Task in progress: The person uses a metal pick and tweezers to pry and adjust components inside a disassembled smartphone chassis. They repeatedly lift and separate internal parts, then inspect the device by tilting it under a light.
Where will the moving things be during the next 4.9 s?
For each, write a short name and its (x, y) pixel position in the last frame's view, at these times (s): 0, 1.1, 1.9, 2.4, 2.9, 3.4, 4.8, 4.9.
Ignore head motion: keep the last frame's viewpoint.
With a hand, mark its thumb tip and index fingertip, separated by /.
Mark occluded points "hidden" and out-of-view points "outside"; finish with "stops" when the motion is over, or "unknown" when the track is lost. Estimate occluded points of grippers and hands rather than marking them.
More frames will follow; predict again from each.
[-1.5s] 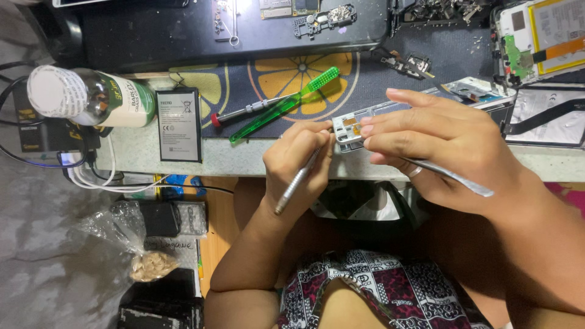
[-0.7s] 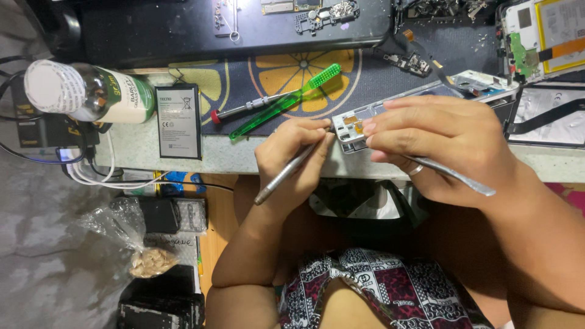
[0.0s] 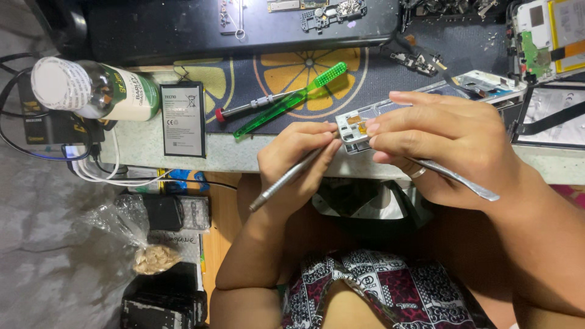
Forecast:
round-handled metal pick: (287, 178) (293, 179) (306, 193) (299, 183) (228, 177) (332, 157) (305, 109) (303, 107)
flat metal pry tool: (450, 175) (434, 176) (433, 162) (427, 144) (422, 144) (415, 141) (522, 28) (545, 20)
silver-white smartphone frame: (423, 110) (428, 108) (426, 100) (427, 94) (436, 95) (441, 94) (388, 71) (383, 71)
left hand: (338, 142)/(328, 136) (337, 134)/(331, 131) (335, 140)/(337, 134) (335, 138)/(330, 134) (259, 162)/(271, 150) (356, 132)/(341, 107) (300, 92)/(307, 84) (298, 93)/(304, 84)
right hand: (374, 152)/(379, 139) (373, 151)/(378, 140) (387, 139)/(375, 128) (371, 132)/(372, 121) (369, 138)/(374, 124) (373, 139)/(379, 127) (480, 65)/(486, 70) (494, 58)/(500, 65)

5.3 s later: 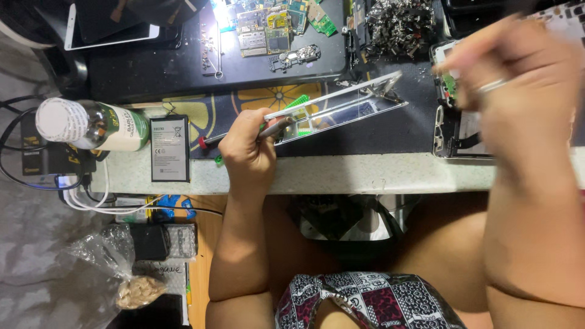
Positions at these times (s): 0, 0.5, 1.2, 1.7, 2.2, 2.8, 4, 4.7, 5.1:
round-handled metal pick: (273, 130) (277, 131) (279, 130) (279, 129) (280, 127) (272, 126) (278, 157) (257, 148) (252, 156)
flat metal pry tool: (416, 98) (378, 151) (442, 79) (414, 74) (339, 216) (323, 181) hidden hidden (357, 117)
silver-white smartphone frame: (334, 97) (333, 98) (336, 96) (334, 96) (334, 92) (329, 90) (334, 104) (323, 93) (318, 83)
reflective phone display panel: (344, 116) (344, 116) (344, 116) (344, 116) (344, 116) (344, 116) (344, 116) (318, 137) (319, 125)
left hand: (271, 121)/(272, 112) (274, 119)/(273, 114) (276, 117)/(272, 112) (278, 117)/(272, 113) (277, 116)/(272, 111) (274, 116)/(271, 111) (286, 125)/(275, 118) (266, 119)/(263, 119) (271, 122)/(260, 120)
right hand: (444, 61)/(445, 71) (345, 137)/(348, 131) (421, 101)/(412, 94) (424, 95)/(423, 90) (360, 219)/(370, 206) (361, 189)/(343, 178) (385, 126)/(412, 127) (339, 168)/(326, 159) (369, 107)/(372, 102)

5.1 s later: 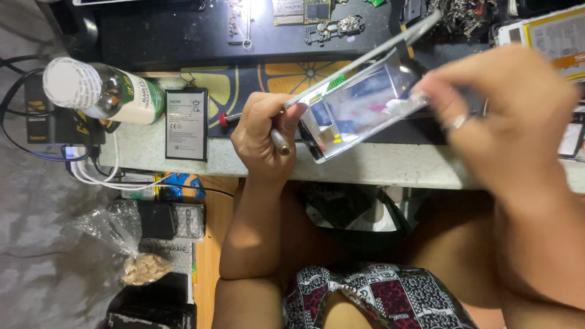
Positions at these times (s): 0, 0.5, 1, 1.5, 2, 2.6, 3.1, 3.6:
round-handled metal pick: (279, 142) (283, 139) (270, 132) (239, 125) (255, 133) (317, 116) (329, 130) (387, 141)
flat metal pry tool: (407, 106) (410, 110) (409, 112) (408, 115) (407, 118) (407, 118) (407, 118) hidden
silver-white smartphone frame: (363, 62) (364, 66) (353, 61) (331, 42) (393, 30) (402, 43) (422, 60) (414, 66)
reflective phone display panel: (364, 108) (364, 108) (364, 108) (364, 108) (445, 66) (426, 67) (425, 78) (425, 82)
left hand: (303, 104)/(290, 101) (297, 101)/(289, 99) (293, 97)/(286, 98) (275, 101)/(271, 101) (308, 121)/(301, 91) (363, 97)/(355, 86) (363, 100)/(352, 93) (340, 134)/(338, 134)
right hand: (420, 96)/(428, 91) (403, 125)/(405, 114) (400, 156)/(397, 88) (384, 115)/(368, 105) (423, 98)/(429, 79) (420, 98)/(433, 57) (441, 73)/(464, 34) (442, 97)/(453, 69)

